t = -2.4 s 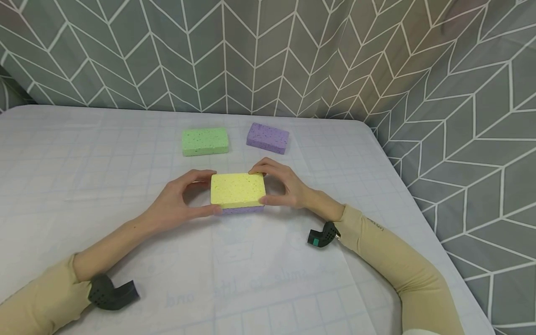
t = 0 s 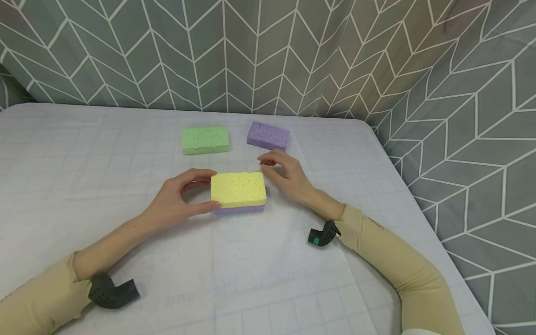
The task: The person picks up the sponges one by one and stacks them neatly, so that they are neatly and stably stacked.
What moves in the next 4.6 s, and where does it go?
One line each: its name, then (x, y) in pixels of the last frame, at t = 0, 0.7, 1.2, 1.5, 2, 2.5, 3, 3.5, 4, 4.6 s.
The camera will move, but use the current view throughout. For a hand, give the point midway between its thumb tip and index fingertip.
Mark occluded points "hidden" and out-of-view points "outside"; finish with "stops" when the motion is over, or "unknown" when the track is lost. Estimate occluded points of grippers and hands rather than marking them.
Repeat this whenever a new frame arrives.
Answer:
right hand: (259, 165) (257, 162) (263, 154) (266, 151) (275, 142) (284, 134) (287, 131) (288, 131) (284, 134) (283, 137)

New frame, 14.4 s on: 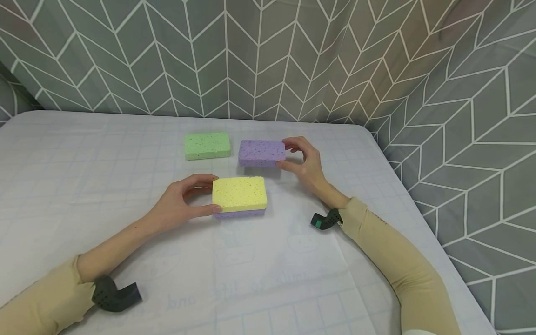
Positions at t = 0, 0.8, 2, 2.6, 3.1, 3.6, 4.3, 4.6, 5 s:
purple sponge: (262, 153) (257, 157) (252, 163) (250, 165) (249, 167) (248, 169) (246, 175) (245, 177) (245, 180)
right hand: (279, 151) (275, 154) (270, 160) (268, 162) (267, 163) (264, 165) (263, 170) (262, 172) (262, 176)

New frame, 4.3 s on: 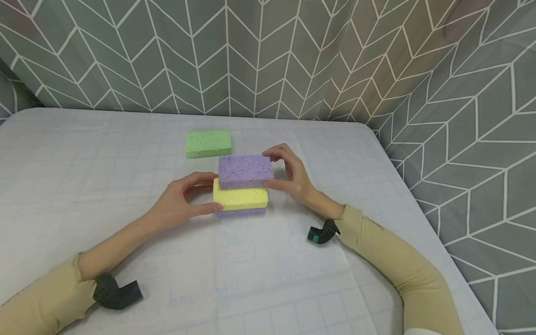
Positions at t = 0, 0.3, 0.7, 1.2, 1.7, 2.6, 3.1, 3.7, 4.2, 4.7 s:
purple sponge: (245, 171) (245, 174) (244, 177) (243, 180) (241, 184) stops
right hand: (263, 167) (262, 169) (261, 172) (261, 177) (260, 180) (259, 182) (256, 179) (249, 176) (245, 179) (246, 180)

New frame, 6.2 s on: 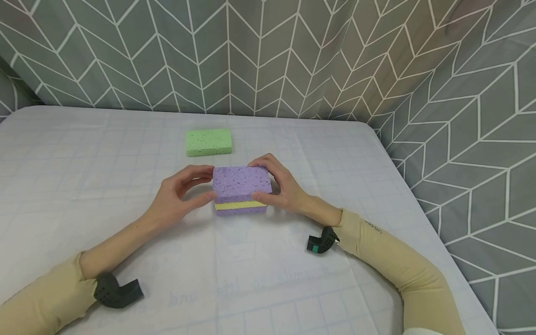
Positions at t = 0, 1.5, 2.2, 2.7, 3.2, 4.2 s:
left hand: (210, 184) (201, 171) (190, 163) (183, 159) (178, 153) (185, 142)

